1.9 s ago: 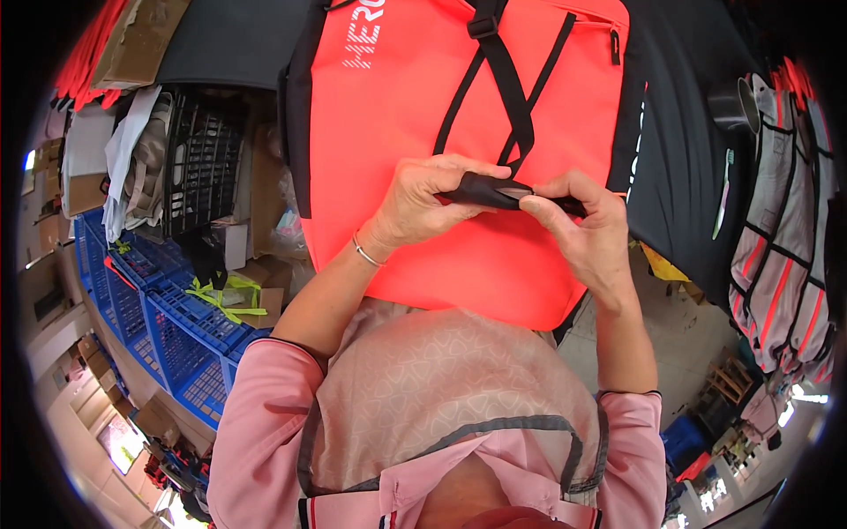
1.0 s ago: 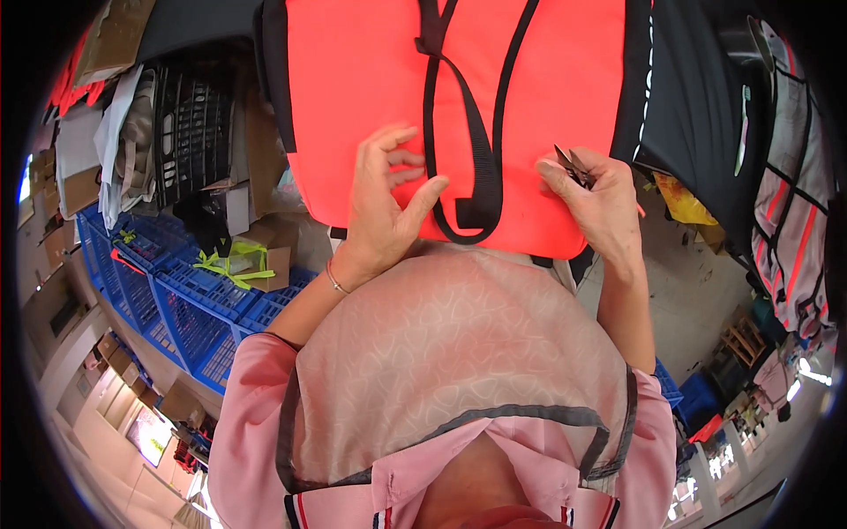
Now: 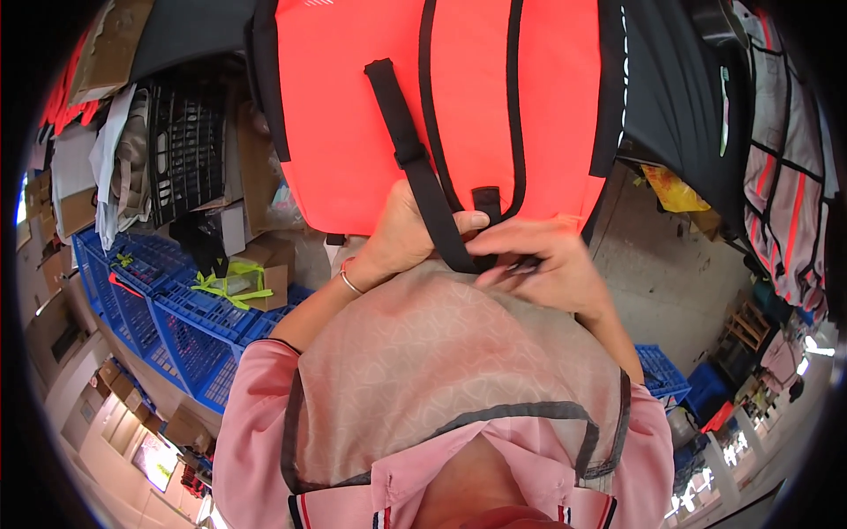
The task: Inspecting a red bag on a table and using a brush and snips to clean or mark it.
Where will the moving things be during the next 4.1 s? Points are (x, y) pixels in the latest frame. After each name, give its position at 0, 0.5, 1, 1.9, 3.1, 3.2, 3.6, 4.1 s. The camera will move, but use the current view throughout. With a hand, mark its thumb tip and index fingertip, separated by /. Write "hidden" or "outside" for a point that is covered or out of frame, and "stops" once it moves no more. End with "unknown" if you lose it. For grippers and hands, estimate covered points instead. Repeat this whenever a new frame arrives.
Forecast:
red backpack with black straps: (439, 86) (438, 73) (440, 78) (440, 80) (439, 60) stops
black thread snips: (513, 267) (518, 102) (566, 196) (541, 184) (549, 154) (547, 153) (542, 144) (544, 181)
left hand: (485, 217)/(468, 232) (471, 185)/(476, 173) (464, 164)/(460, 170) (475, 170)/(492, 164) (497, 166)/(471, 161) (498, 166)/(471, 161) (499, 161)/(492, 149) (497, 153)/(485, 149)
right hand: (488, 270)/(482, 247) (483, 102)/(502, 80) (546, 201)/(571, 173) (537, 196)/(556, 174) (538, 163)/(561, 152) (537, 164)/(562, 153) (532, 155)/(557, 145) (537, 171)/(543, 129)

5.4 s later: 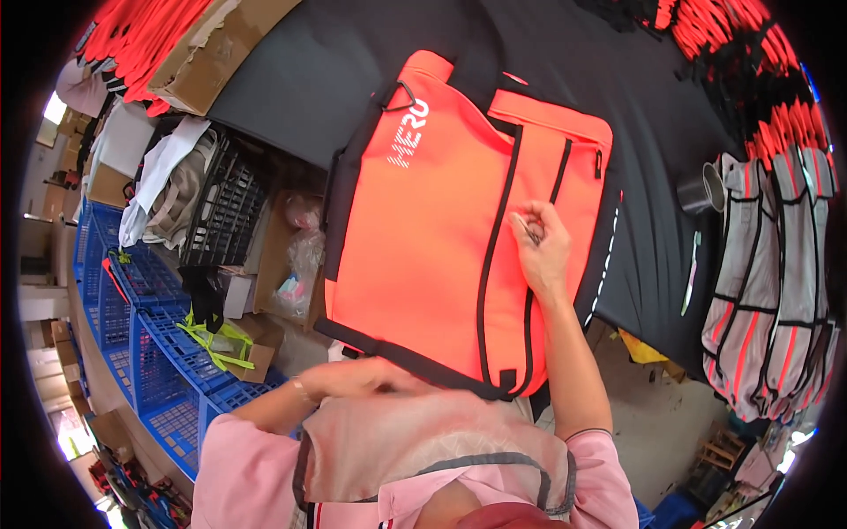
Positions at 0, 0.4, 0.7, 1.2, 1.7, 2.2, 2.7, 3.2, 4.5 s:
red backpack with black straps: (457, 231) (459, 230) (462, 236) (462, 224) (464, 232) (482, 229) (478, 237) (476, 229) (459, 253)
black thread snips: (532, 233) (523, 242) (549, 198) (545, 47) (528, 155) (614, 219) (563, 258) (527, 275) (493, 376)
left hand: (410, 405)/(440, 398) (420, 100)/(430, 74) (427, 125)/(436, 115) (432, 116)/(444, 106) outside (536, 262)/(542, 227) (499, 274)/(500, 254) (493, 278)/(501, 259) (423, 310)/(431, 319)
right hand: (510, 215)/(518, 209) (506, 221)/(512, 222) (523, 188)/(528, 195) (520, 43)/(534, 58) (506, 145)/(516, 164) (573, 200)/(575, 210) (554, 261)/(552, 245) (522, 275)/(531, 272) (495, 377)/(490, 366)

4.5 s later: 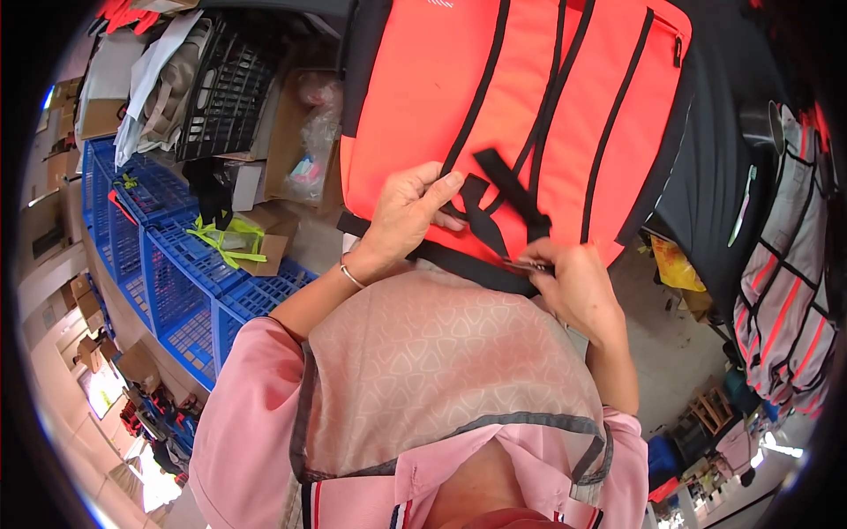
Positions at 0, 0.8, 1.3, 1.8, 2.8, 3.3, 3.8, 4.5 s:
black thread snips: (532, 264) (577, 154) (578, 158) (590, 164) (576, 161) (610, 233) (554, 149) (546, 205)
left hand: (458, 175)/(466, 187) (493, 214)/(508, 183) (489, 196)/(511, 178) (505, 210)/(513, 213) (509, 198)/(511, 209) (507, 209)/(522, 201) (531, 195)/(521, 196) (543, 169)/(513, 185)
right hand: (535, 265)/(530, 252) (543, 152)/(551, 148) (541, 154)/(549, 150) (560, 158)/(575, 157) (572, 165)/(578, 150) (600, 228)/(601, 213) (563, 152)/(564, 137) (568, 217)/(570, 206)

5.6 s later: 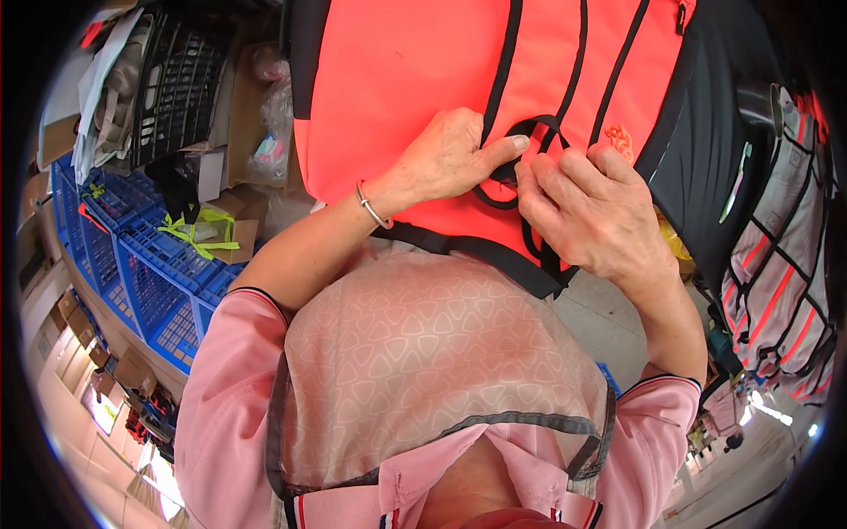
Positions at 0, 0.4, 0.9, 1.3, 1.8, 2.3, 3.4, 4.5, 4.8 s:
black thread snips: (527, 183) (513, 181) (550, 212) (536, 188) (535, 183) (530, 179) (528, 176) (526, 176) (542, 185)
left hand: (522, 146)/(480, 161) (520, 152)/(484, 165) (524, 145)/(485, 168) (524, 138)/(481, 162) (527, 137)/(475, 162) (528, 135)/(494, 161) (530, 135)/(490, 166) (530, 131)/(502, 160) (530, 135)/(495, 166)
right hand: (547, 200)/(544, 185) (535, 207)/(528, 193) (553, 212)/(541, 179) (559, 198)/(560, 180) (552, 195)/(539, 183) (549, 196)/(541, 185) (546, 194)/(552, 193) (546, 198)/(547, 195) (560, 200)/(567, 179)

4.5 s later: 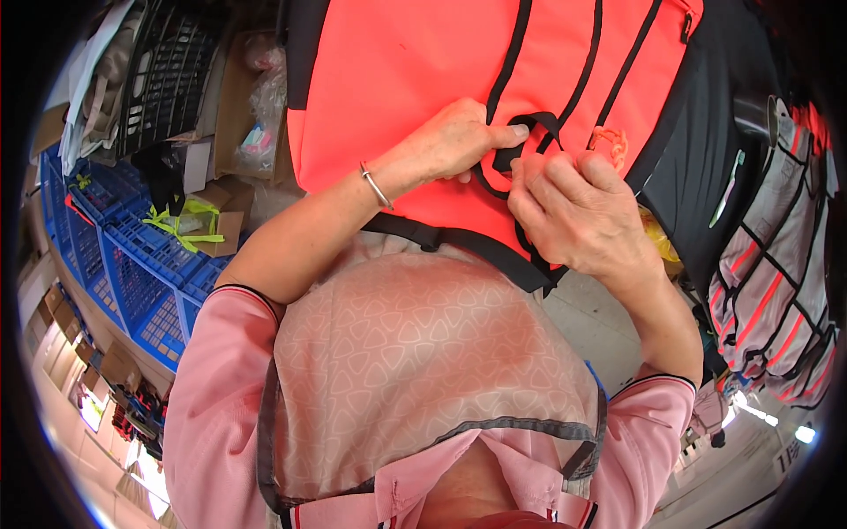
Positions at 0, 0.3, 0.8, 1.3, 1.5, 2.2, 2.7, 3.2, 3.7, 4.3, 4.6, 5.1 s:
red backpack with black straps: (484, 90) (480, 87) (486, 86) (480, 93) (483, 96) (501, 80) (494, 78) (494, 75) (477, 76) (471, 55) (474, 53) (454, 72)
black thread snips: (521, 175) (537, 184) (612, 160) (569, 167) (571, 172) (586, 239) (580, 232) (599, 227) (566, 202) (503, 75) outside outside
left hand: (526, 129)/(496, 157) (526, 133)/(489, 162) (508, 214)/(509, 186) (492, 207)/(503, 185) (494, 207)/(506, 184) (538, 202)/(558, 195) (528, 197)/(551, 192) (544, 221)/(542, 206) (544, 223)/(533, 215) (345, 124)/(348, 95) (385, 126)/(333, 94) (376, 155)/(355, 99)
right hand: (540, 197)/(542, 194) (553, 199)/(562, 179) (576, 143)/(592, 137) (538, 160)/(556, 150) (540, 165)/(558, 156) (569, 239)/(605, 236) (563, 234)/(599, 228) (574, 228)/(601, 218) (565, 210)/(582, 202) (472, 68)/(481, 56) (318, 2)/(381, 8) outside/(410, 2)

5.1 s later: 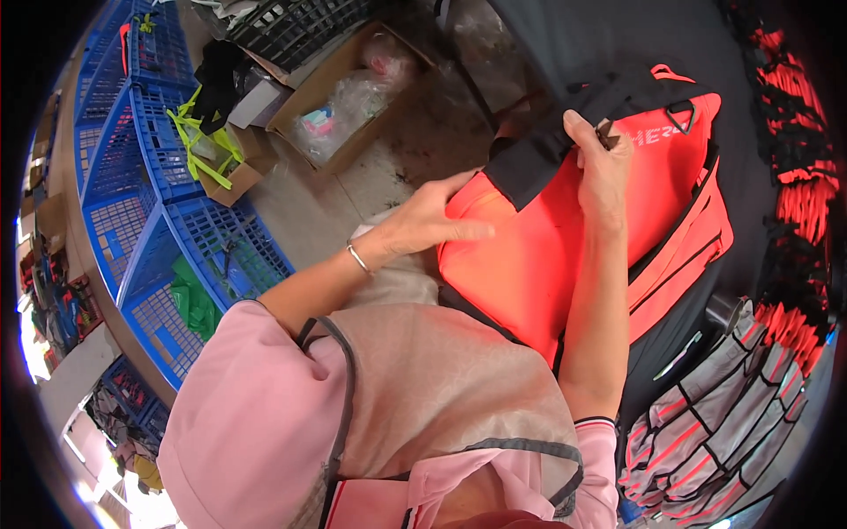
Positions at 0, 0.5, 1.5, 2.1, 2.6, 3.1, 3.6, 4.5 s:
red backpack with black straps: (580, 218) (593, 225) (587, 224) (588, 223) (599, 221) (611, 210) (591, 217) (609, 207)
black thread snips: (605, 134) (542, 224) (525, 177) (509, 175) (536, 164) (463, 209) (549, 179) (507, 177)
left hand: (492, 236)/(491, 179) (489, 218)/(496, 202) (497, 221)/(497, 203) (497, 221)/(496, 202) (498, 220)/(501, 201) (474, 219)/(479, 200) (503, 218)/(503, 199) (489, 218)/(486, 199)
right hand: (563, 112)/(583, 150) (539, 196)/(538, 182) (549, 195)/(543, 165) (529, 195)/(527, 180) (535, 179)/(541, 149) (481, 193)/(486, 181) (541, 196)/(553, 165) (506, 195)/(509, 183)

